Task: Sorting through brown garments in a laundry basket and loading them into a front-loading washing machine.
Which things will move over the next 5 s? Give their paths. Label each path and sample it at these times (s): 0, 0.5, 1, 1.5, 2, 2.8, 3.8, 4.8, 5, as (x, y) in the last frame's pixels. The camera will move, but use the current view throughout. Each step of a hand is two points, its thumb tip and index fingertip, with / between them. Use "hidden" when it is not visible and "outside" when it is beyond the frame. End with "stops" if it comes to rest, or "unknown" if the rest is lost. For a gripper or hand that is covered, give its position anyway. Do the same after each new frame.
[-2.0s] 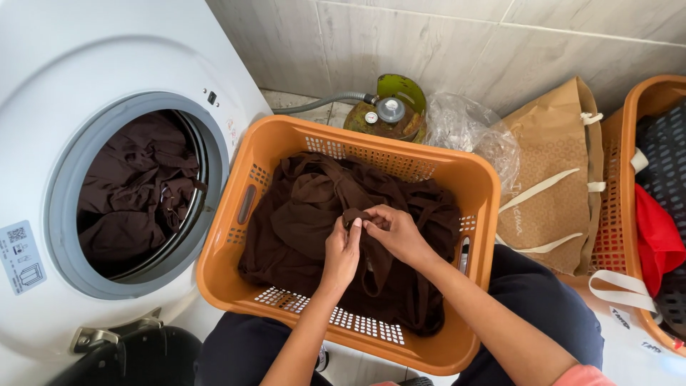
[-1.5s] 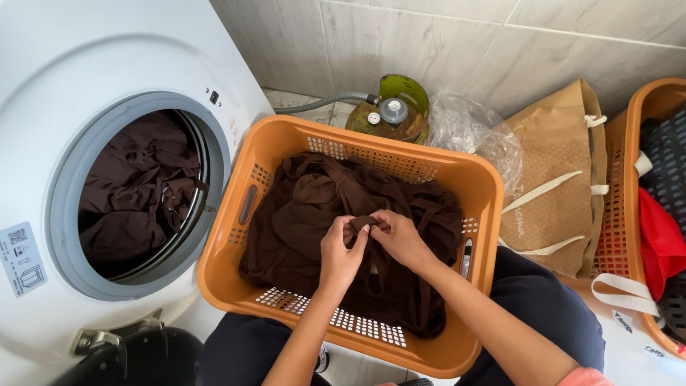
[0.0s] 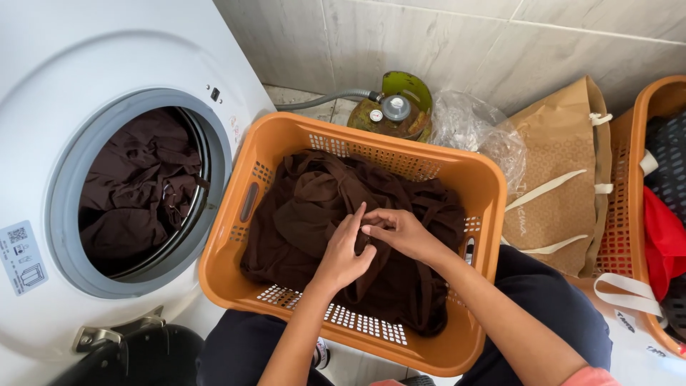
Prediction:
left hand: (370, 248)/(364, 205) (367, 228)/(364, 234) (360, 221)/(361, 226) (371, 222)/(370, 223) (366, 226)/(378, 223) (380, 226)/(386, 232) (387, 237)/(383, 233) (356, 215)/(355, 206) (327, 203)/(333, 202)
right hand: (367, 231)/(359, 222) (379, 211)/(374, 214) (379, 210)/(370, 202) (380, 221)/(373, 209) (385, 223)/(376, 220) (386, 225)/(378, 229) (387, 217)/(379, 218) (369, 241)/(369, 223) (362, 250)/(369, 237)

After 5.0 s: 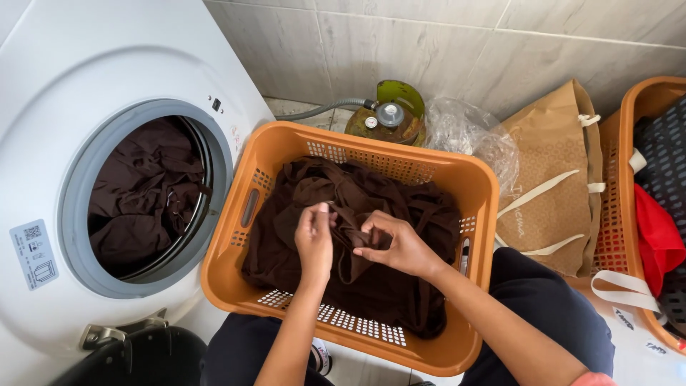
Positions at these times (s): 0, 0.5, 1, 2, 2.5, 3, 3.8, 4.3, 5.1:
brown apron with straps: (345, 223) (354, 222) (383, 238) (367, 241) (401, 224) (351, 245) (403, 250) (368, 232) (380, 252)
left hand: (323, 207)/(330, 206) (378, 227)/(337, 204) (333, 207)/(351, 211) (353, 180)/(367, 187) (362, 234)/(370, 231) (322, 205)/(312, 169) (369, 253)/(350, 192) (305, 160)/(324, 170) (305, 183)/(314, 195)
right hand: (358, 252)/(365, 239) (389, 203)/(389, 202) (440, 181)/(437, 166) (394, 216)/(383, 213) (472, 153)/(460, 144) (354, 263)/(392, 186) (430, 172)/(404, 161) (467, 150)/(479, 137) (429, 204)/(409, 199)

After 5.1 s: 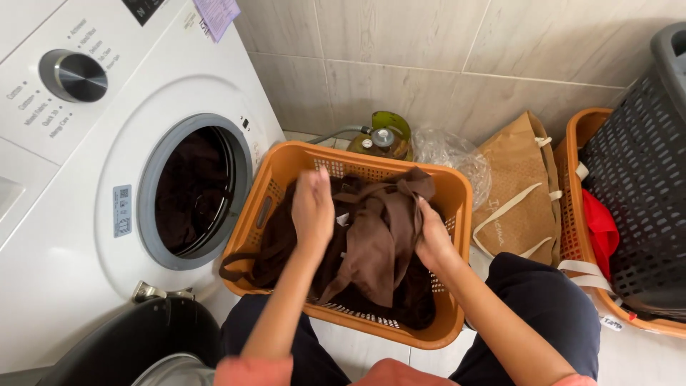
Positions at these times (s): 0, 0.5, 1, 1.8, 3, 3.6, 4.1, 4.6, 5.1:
brown apron with straps: (377, 234) (400, 230) (389, 205) (423, 200) (461, 153) (369, 243) (361, 243) (334, 216) (308, 273)
left hand: (321, 170)/(326, 184) (330, 199)/(331, 199) (229, 125)/(221, 120) (237, 138)/(230, 139) (278, 120)/(270, 111) (285, 279)/(279, 259) (288, 279)/(285, 254) (327, 238)/(311, 198) (282, 180)/(286, 179)
right hand: (415, 191)/(400, 192) (449, 179)/(435, 179) (465, 199)/(489, 182) (572, 172)/(557, 168) (525, 138)/(523, 133) (434, 313)/(420, 291) (406, 304)/(401, 273) (378, 245)/(381, 212) (402, 257)/(397, 222)

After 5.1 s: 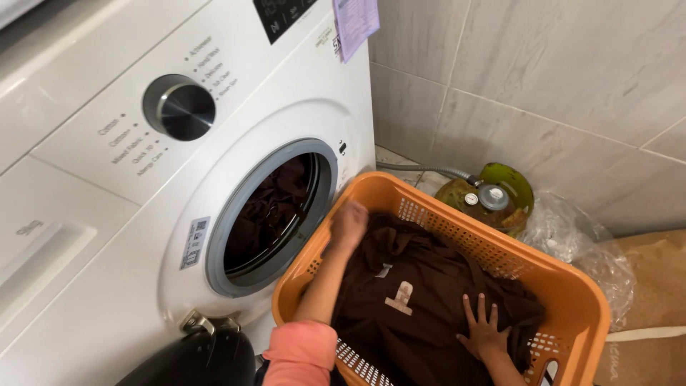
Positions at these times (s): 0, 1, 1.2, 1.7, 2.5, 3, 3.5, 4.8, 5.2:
brown apron with straps: hidden (373, 254) (416, 311) (518, 323) (482, 309) (478, 338) (454, 330) (448, 330) (448, 329)
left hand: (360, 214)/(364, 214) (473, 329)/(455, 342) outside (388, 270)/(390, 278) (481, 242)/(517, 190) (420, 271)/(453, 250) (469, 302)/(468, 284) (450, 280)/(444, 266) (427, 264)/(421, 251)
right hand: (458, 337)/(465, 296) (444, 254)/(432, 240) (457, 297)/(444, 271) (586, 311)/(574, 278) (536, 313)/(553, 281) (549, 300)/(566, 257) (509, 281)/(492, 260) (461, 304)/(474, 289) (480, 294)/(476, 291)

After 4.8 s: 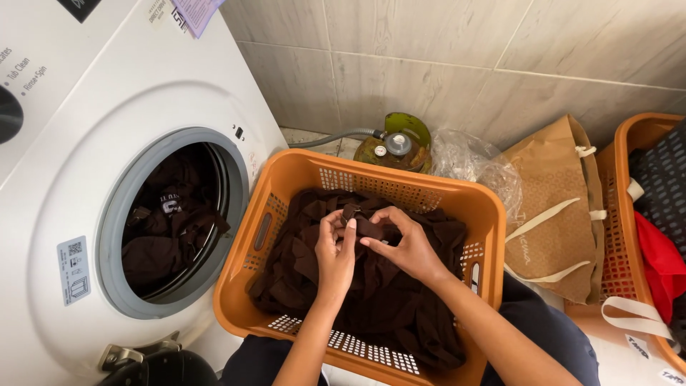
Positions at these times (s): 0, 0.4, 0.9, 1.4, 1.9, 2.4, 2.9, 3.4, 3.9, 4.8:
brown apron with straps: (362, 268) (362, 267) (375, 272) (357, 258) (353, 221) (377, 235) (386, 227) (389, 255) (373, 263) (377, 262)
left hand: (353, 223)/(348, 213) (332, 216)/(325, 207) (384, 276)/(382, 258) (352, 234)/(337, 200) (324, 228)/(305, 203) (331, 227)/(323, 215) (379, 262)/(372, 256) (342, 230)/(339, 256) (351, 232)/(356, 255) (375, 249)/(355, 229)
right hand: (366, 241)/(374, 224) (376, 225)/(373, 224) (472, 163)/(464, 167) (397, 209)/(402, 185) (392, 230)/(391, 221) (430, 186)/(422, 171) (444, 183)/(427, 173) (422, 208)/(427, 229) (378, 254)/(373, 231) (407, 213)/(406, 197)

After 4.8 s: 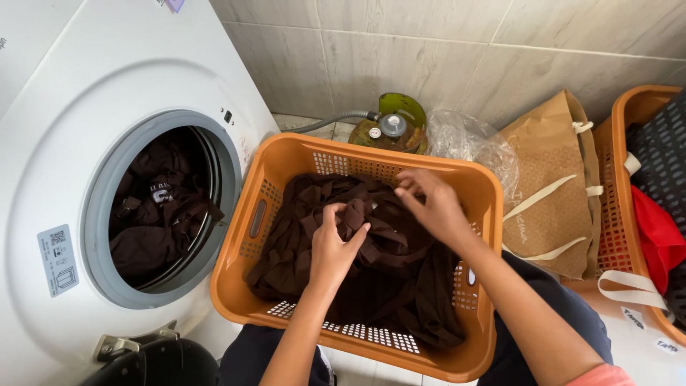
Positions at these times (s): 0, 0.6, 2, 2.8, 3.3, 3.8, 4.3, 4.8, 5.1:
brown apron with straps: (370, 241) (359, 242) (356, 245) (359, 245) (358, 245) (356, 247) (358, 245) (341, 240) (357, 245)
left hand: (367, 228)/(347, 210) (361, 218)/(352, 197) (350, 215)/(337, 219) (355, 215)/(349, 209) (345, 212)/(353, 216) (347, 213)/(342, 219) (373, 228)/(354, 227) (304, 201)/(314, 203) (361, 220)/(350, 210)
right hand: (398, 192)/(397, 176) (365, 223)/(368, 199) (358, 236)/(355, 212) (368, 218)/(366, 209) (371, 227)/(366, 211) (355, 230)/(356, 208) (367, 224)/(374, 229) (362, 228)/(360, 225) (371, 214)/(372, 207)

